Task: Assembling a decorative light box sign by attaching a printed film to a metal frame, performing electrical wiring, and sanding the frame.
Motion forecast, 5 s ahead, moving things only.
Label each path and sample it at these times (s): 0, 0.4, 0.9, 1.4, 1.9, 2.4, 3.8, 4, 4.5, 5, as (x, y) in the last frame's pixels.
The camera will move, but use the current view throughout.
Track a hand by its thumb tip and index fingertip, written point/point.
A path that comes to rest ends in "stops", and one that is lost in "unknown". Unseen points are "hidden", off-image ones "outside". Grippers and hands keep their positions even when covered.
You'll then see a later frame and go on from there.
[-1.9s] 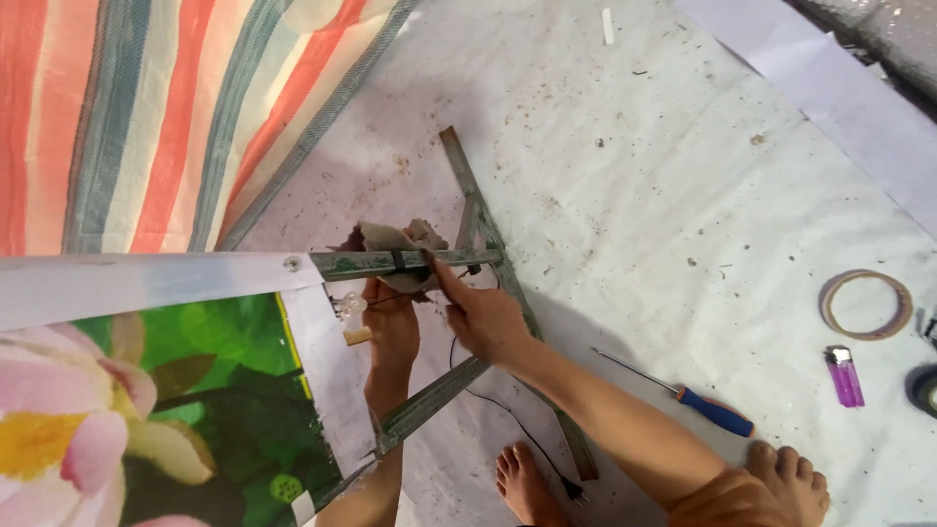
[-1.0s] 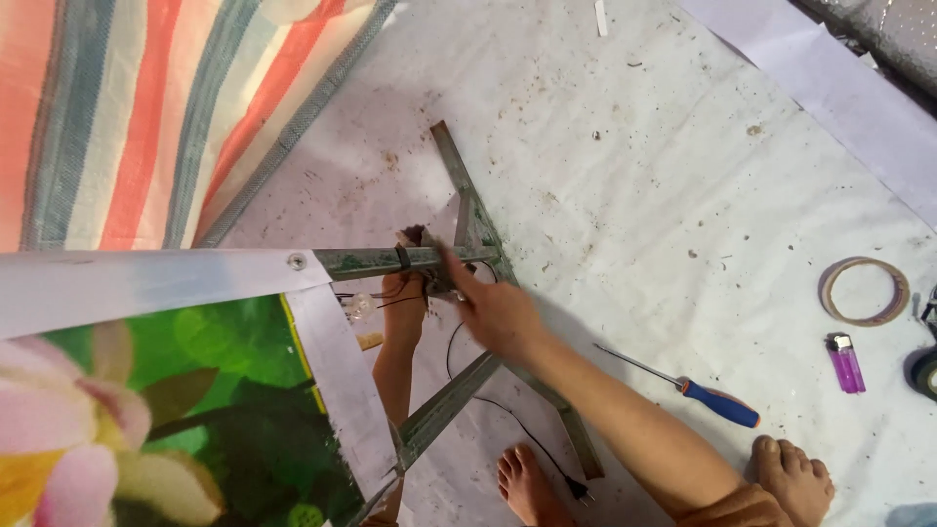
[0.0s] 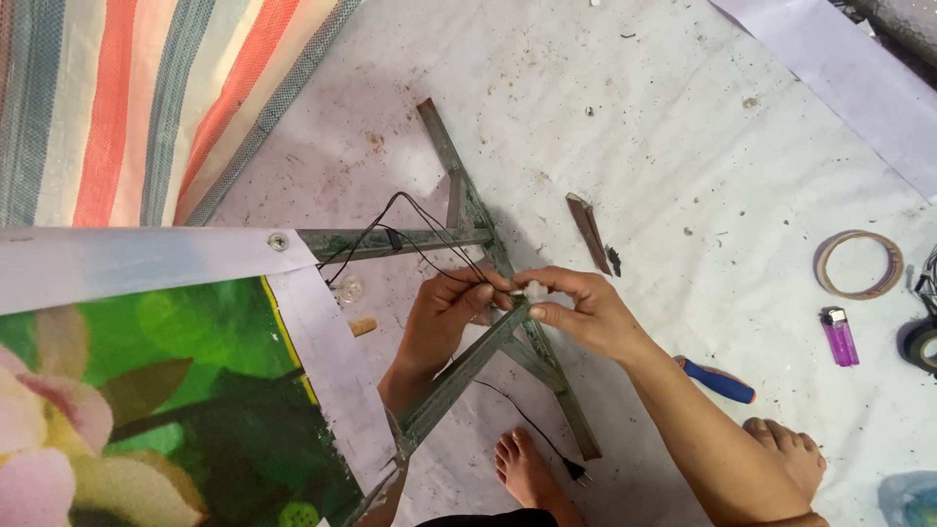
jagged sandpaper sheet: (464, 286) (463, 297) (462, 314) stops
black light cord with controller and plug: (505, 293) (523, 309) (514, 332) (496, 301) (391, 276) (473, 276) (483, 300) (482, 296) stops
left hand: (491, 287)/(506, 285) (510, 299)/(518, 286) (434, 259)/(444, 254) (516, 307)/(527, 261) (389, 279)/(411, 252) (479, 286)/(487, 255) (516, 306)/(507, 246) (514, 302)/(497, 239) (506, 301)/(505, 277) (508, 306)/(493, 287)
right hand: (531, 312)/(518, 277) (544, 305)/(530, 291) (532, 343)/(511, 314) (539, 296)/(518, 295) (575, 251)/(569, 249) (780, 190)/(774, 198) (508, 302)/(506, 271) (505, 298)/(504, 275) (498, 300)/(503, 277) (507, 297)/(501, 284)

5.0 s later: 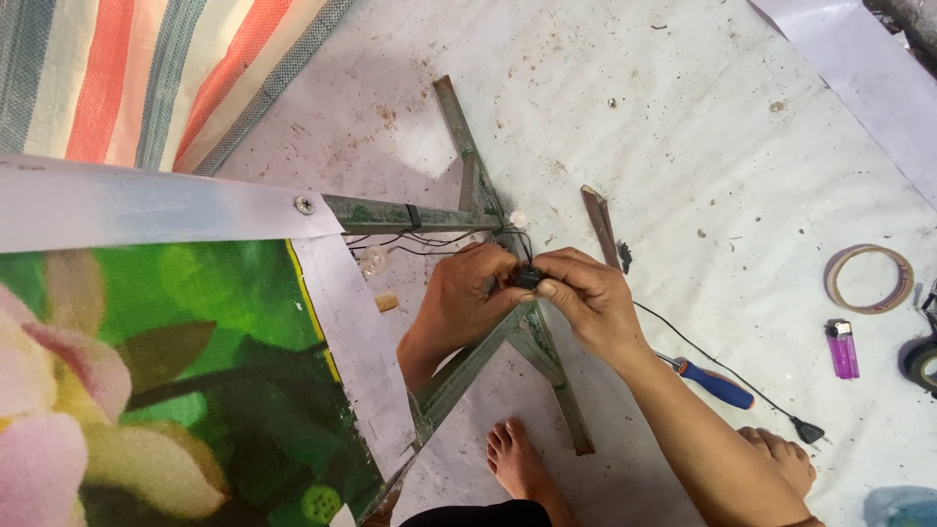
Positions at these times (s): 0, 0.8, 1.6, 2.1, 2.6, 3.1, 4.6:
black light cord with controller and plug: (527, 275) (533, 269) (499, 250) (477, 253) (422, 268) (390, 272) (479, 257)
left hand: (534, 295)/(518, 274) (524, 277)/(516, 278) (481, 251)/(490, 239) (461, 246)/(466, 240) (417, 272)/(423, 253) (437, 282)/(435, 251) (479, 267)/(482, 249)
right hand: (534, 286)/(528, 271) (545, 271)/(528, 247) (556, 298)/(541, 289) (626, 287)/(616, 265) (760, 256)/(764, 238) (776, 268)/(781, 261) (691, 302)/(697, 277)

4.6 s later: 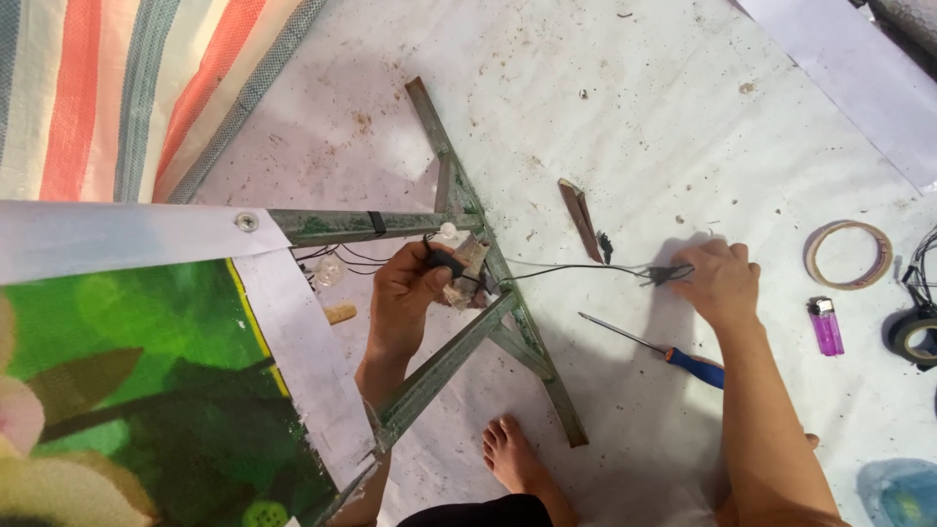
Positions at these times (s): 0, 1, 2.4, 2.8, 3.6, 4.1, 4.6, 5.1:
jagged sandpaper sheet: (464, 281) (464, 281) (442, 291) (434, 324) (265, 423) (430, 364) (513, 287) (506, 264)
folded sandpaper strip: (580, 220) (580, 220) (432, 236) (418, 240) (438, 274) (459, 357) (511, 313) (504, 310)
black light cord with controller and plug: (445, 262) (460, 288) (450, 267) stops
left hand: (447, 271)/(448, 253) (455, 306)/(454, 259) (484, 309)/(476, 283) (443, 329)/(445, 317) (343, 341)/(383, 341) (420, 355)/(428, 346) (469, 294)/(480, 282) (468, 286)/(474, 282)
right hand: (676, 287)/(680, 262) (449, 298)/(456, 283) (449, 255)/(432, 215) (437, 273)/(419, 231) (453, 300)/(426, 256) (480, 384)/(462, 341) (522, 329)/(503, 305) (515, 332)/(496, 304)

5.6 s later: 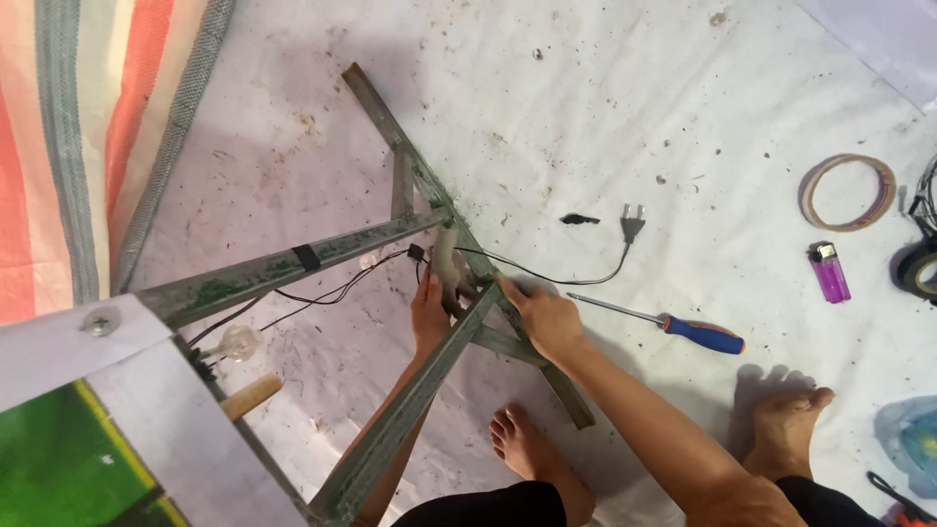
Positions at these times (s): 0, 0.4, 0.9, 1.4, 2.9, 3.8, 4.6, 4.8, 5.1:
jagged sandpaper sheet: (448, 268) (452, 268) (459, 263) (473, 262) (451, 278) (449, 282) (453, 288) stops
folded sandpaper strip: (504, 290) (510, 305) (501, 293) (495, 278) (507, 300) (506, 292) (495, 315) stops
left hand: (435, 277)/(430, 266) (443, 273)/(439, 264) (450, 270)/(445, 258) (460, 277)/(458, 260) (437, 289)/(435, 275) (432, 295)/(431, 282) (437, 299)/(437, 288) stops
right hand: (529, 308)/(498, 279) (521, 312)/(504, 292) (515, 306)/(495, 285) (512, 294)/(493, 274) (533, 304)/(507, 293) (508, 291)/(510, 289) (488, 310)/(507, 311) (487, 314)/(506, 313) (485, 318)/(506, 307)

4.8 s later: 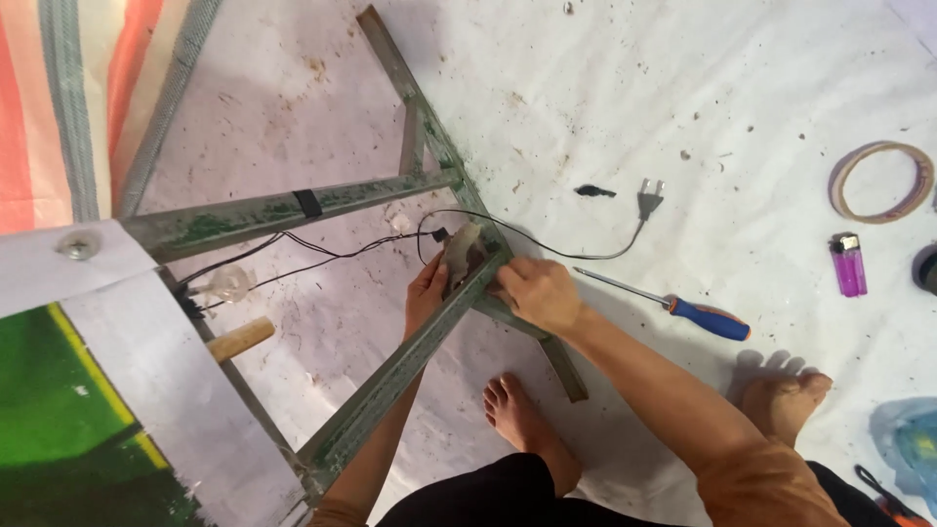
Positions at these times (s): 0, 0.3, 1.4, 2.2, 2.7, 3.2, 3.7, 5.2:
jagged sandpaper sheet: (463, 253) (467, 253) (451, 277) (455, 268) (455, 273) (452, 273) (454, 274) (463, 261)
folded sandpaper strip: (499, 284) (500, 280) (509, 276) (503, 275) (496, 241) (488, 242) (501, 238) (512, 264)
left hand: (447, 265)/(447, 255) (448, 264)/(448, 255) (419, 280)/(423, 273) (426, 276)/(432, 269) (427, 278)/(433, 271) (424, 281)/(429, 273) (427, 280)/(431, 272) (438, 267)/(443, 259)
right hand: (493, 283)/(512, 284) (491, 287)/(513, 279) (503, 275)/(522, 271) (500, 279)/(519, 274) (514, 242)/(516, 236) (506, 236)/(506, 241) (514, 247)/(526, 244) (518, 272)/(506, 250)

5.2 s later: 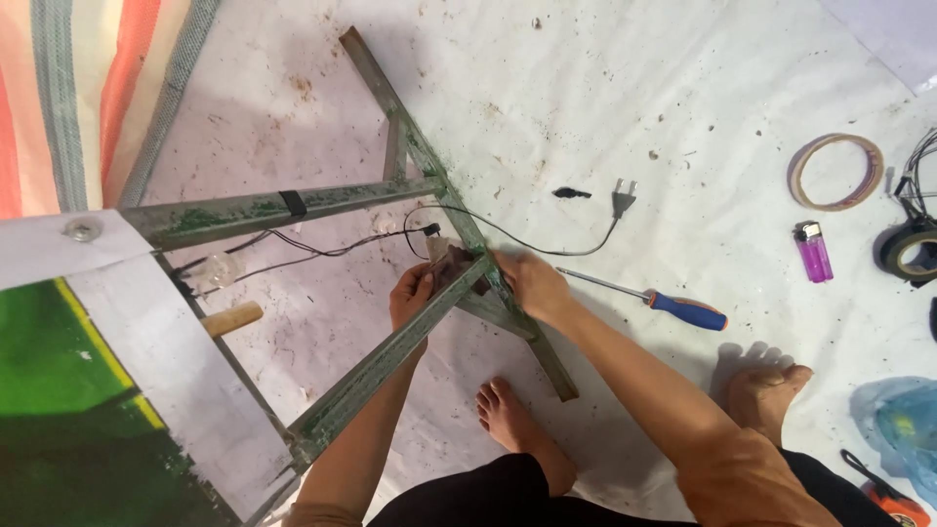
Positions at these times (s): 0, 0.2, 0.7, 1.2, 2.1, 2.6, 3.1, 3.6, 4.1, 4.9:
jagged sandpaper sheet: (452, 266) (451, 266) (451, 265) (450, 261) (447, 263) (449, 267) (440, 268) (393, 332) (396, 327) (404, 312)
folded sandpaper strip: (501, 268) (497, 272) (531, 317) (551, 318) (540, 288) (494, 257) (507, 275) (444, 185) (417, 174) (420, 172)
left hand: (427, 273)/(432, 265) (426, 274)/(430, 265) (430, 269)/(434, 261) (430, 263)/(435, 254) (424, 266)/(431, 257) (425, 272)/(431, 263) (410, 276)/(414, 267) (357, 359)/(359, 345) unknown
right hand: (507, 275)/(494, 254) (504, 278)/(485, 260) (541, 325)/(520, 305) (566, 328)/(541, 310) (557, 306)/(532, 295) (502, 270)/(484, 247) (514, 285)/(498, 266) (460, 220)/(438, 184) (431, 205)/(411, 171) (438, 200)/(417, 163)

